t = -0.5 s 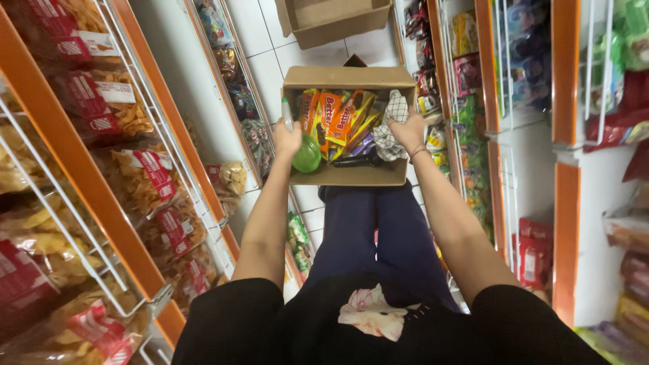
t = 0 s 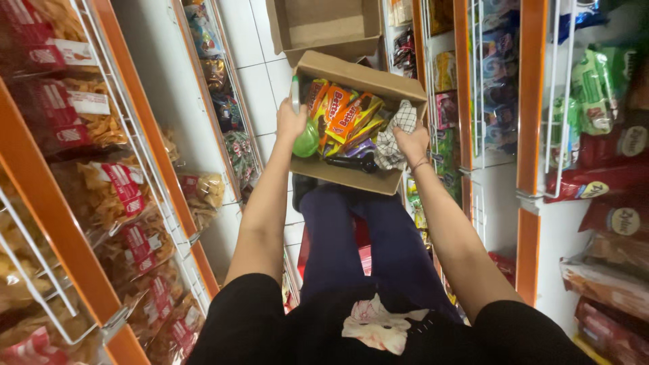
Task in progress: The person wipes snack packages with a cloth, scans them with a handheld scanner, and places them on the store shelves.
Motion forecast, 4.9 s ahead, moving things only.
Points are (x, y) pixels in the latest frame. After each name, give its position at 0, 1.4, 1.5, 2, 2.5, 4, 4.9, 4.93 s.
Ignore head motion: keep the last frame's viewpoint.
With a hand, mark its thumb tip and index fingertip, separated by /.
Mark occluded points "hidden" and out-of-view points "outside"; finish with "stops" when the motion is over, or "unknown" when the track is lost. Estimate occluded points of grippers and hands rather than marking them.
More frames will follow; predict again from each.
cardboard box of snack packs: (355, 124) (226, 215) (226, 215) (226, 215) (226, 215) hidden hidden hidden
green spray bottle: (303, 132) outside outside outside outside hidden hidden hidden
white checkered cloth: (396, 134) (251, 58) (215, 52) (181, 73) (195, 71) outside outside outside
left hand: (308, 98)/(297, 88) outside outside outside unknown
right hand: (395, 124)/(406, 116) (215, 91)/(223, 65) (189, 96)/(185, 70) (187, 104)/(164, 93) (182, 90)/(186, 68) outside outside outside

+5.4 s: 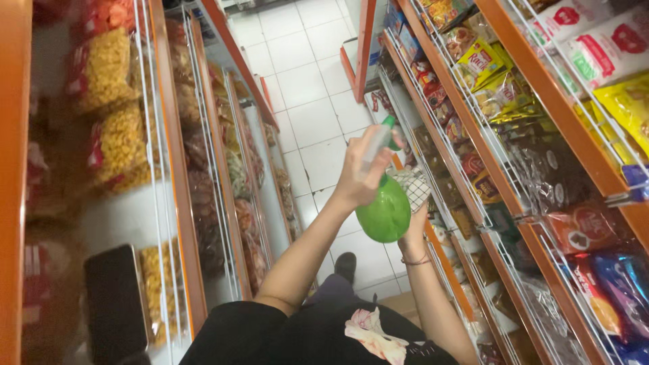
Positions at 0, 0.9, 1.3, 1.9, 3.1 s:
green spray bottle: (382, 196) (352, 86) (379, 2) outside outside
white checkered cloth: (413, 187) (402, 119) (421, 41) outside outside
left hand: (391, 151)/(394, 139) (359, 58)/(361, 43) outside outside outside
right hand: (397, 192)/(406, 177) (397, 122)/(405, 110) (418, 44)/(429, 32) outside outside

